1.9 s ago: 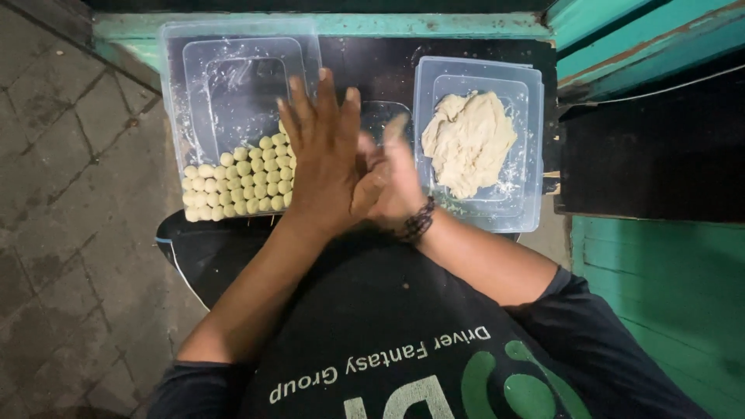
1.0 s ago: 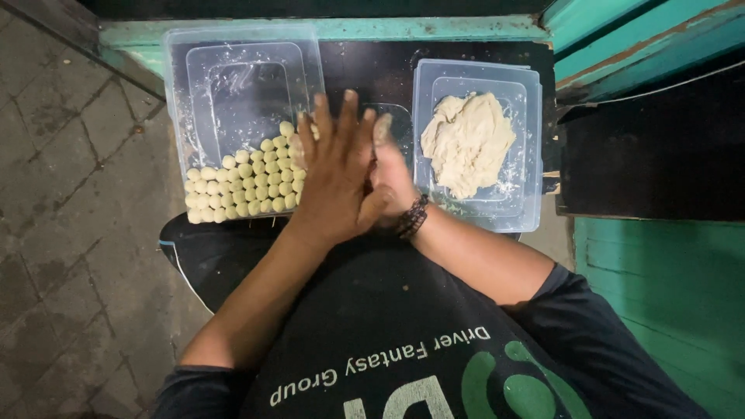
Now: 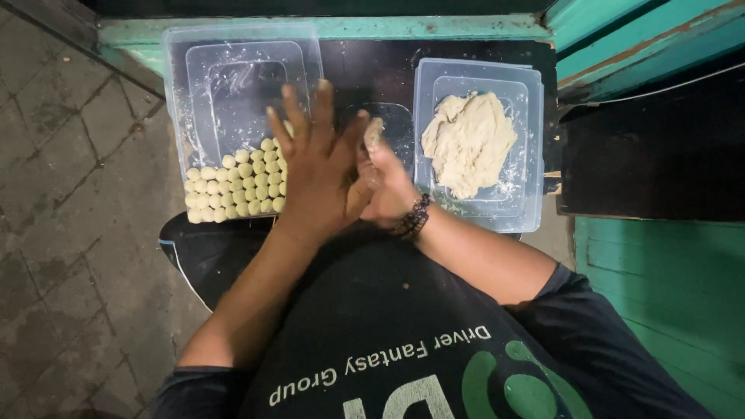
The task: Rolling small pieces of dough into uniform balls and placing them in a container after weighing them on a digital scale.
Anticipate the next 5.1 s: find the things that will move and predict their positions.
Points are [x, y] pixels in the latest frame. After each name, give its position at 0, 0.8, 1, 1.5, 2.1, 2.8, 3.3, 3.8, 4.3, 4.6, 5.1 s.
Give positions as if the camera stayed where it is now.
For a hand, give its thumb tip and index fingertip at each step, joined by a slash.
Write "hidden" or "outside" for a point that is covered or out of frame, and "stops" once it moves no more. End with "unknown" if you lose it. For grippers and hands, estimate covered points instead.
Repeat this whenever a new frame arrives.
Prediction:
left hand: [376, 177]/[363, 109] [380, 170]/[356, 106] [370, 167]/[342, 98] [384, 173]/[359, 104] [371, 167]/[342, 98] [366, 165]/[331, 94] [364, 163]/[321, 89] [374, 165]/[335, 99] [395, 190]/[368, 111] [392, 190]/[368, 109] [381, 166]/[344, 97]
right hand: [379, 124]/[319, 138] [374, 127]/[334, 137] [394, 124]/[316, 136] [395, 117]/[317, 125] [384, 127]/[338, 146] [370, 136]/[348, 164] [378, 132]/[341, 154] [390, 122]/[363, 160] [392, 139]/[342, 109] [401, 110]/[326, 109] [386, 134]/[333, 112]

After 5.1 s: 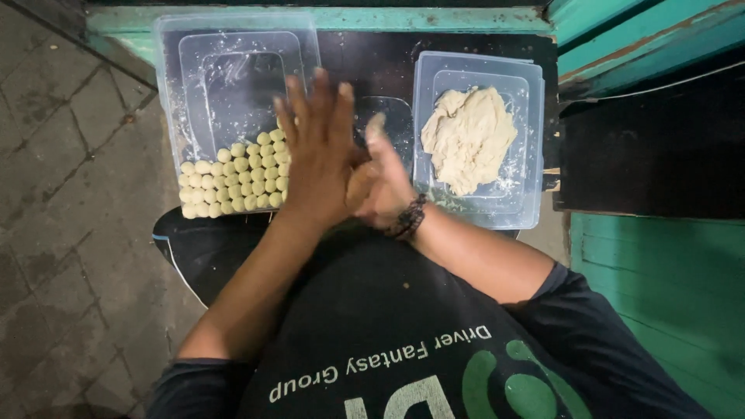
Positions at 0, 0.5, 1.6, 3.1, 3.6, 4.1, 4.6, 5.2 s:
left hand: [384, 162]/[347, 91] [396, 195]/[377, 109] [400, 193]/[387, 110] [377, 163]/[347, 92] [387, 169]/[361, 96] [376, 167]/[353, 94] [377, 167]/[347, 98] [363, 153]/[322, 87]
right hand: [389, 130]/[334, 106] [403, 106]/[356, 104] [387, 110]/[325, 103] [387, 116]/[324, 131] [398, 109]/[360, 140] [393, 114]/[325, 118] [401, 113]/[346, 141] [359, 132]/[312, 144]

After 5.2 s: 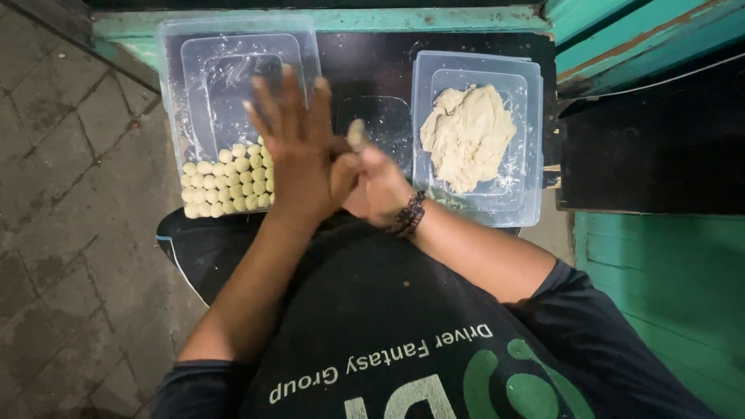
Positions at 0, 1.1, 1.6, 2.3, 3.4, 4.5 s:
small rolled dough ball: hidden [335, 132] [341, 132] [340, 136] hidden [213, 156]
left hand: [359, 148]/[317, 84] [335, 137]/[332, 117] [337, 140]/[332, 127] [343, 146]/[336, 127] [220, 158]/[211, 157] [224, 209]/[212, 199]
right hand: [356, 130]/[309, 143] [337, 131]/[335, 124] [350, 129]/[344, 131] [344, 134]/[347, 130] [450, 133]/[449, 128] [480, 156]/[486, 145]

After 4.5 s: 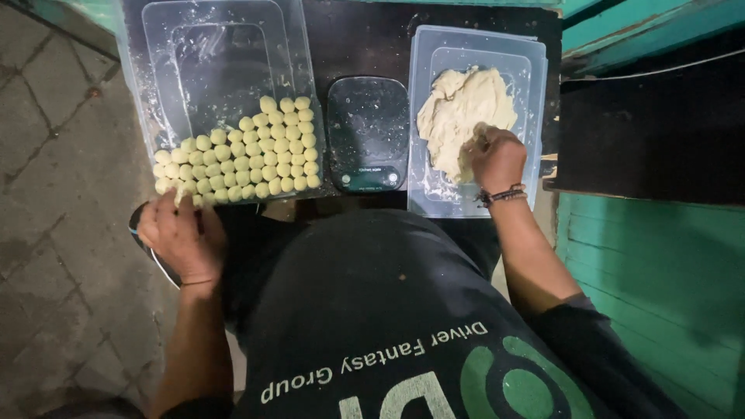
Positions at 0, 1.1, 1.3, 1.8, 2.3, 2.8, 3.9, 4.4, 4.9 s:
small lump of dough: hidden hidden hidden [508, 136] [479, 110] [369, 129] stops
right hand: [477, 144]/[484, 132] [486, 139]/[492, 131] [481, 147]/[489, 137] [511, 136]/[510, 130] [476, 107]/[474, 120] [375, 129]/[367, 121] [376, 139]/[379, 130] [375, 138]/[374, 135] [394, 134]/[399, 127]

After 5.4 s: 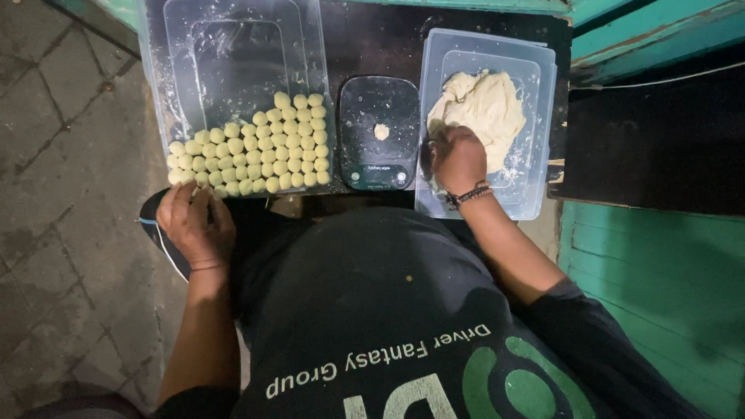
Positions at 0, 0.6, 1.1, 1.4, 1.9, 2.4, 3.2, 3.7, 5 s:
tiny pinch of dough: hidden hidden hidden hidden hidden [468, 147] [405, 128] [391, 126] [380, 122]
right hand: [432, 145]/[443, 139] [451, 143]/[459, 137] [452, 149]/[458, 140] [449, 151]/[453, 142] [455, 157]/[459, 141] [465, 149]/[470, 142] [411, 133]/[400, 128] [395, 127]/[392, 124] [384, 128]/[383, 117]

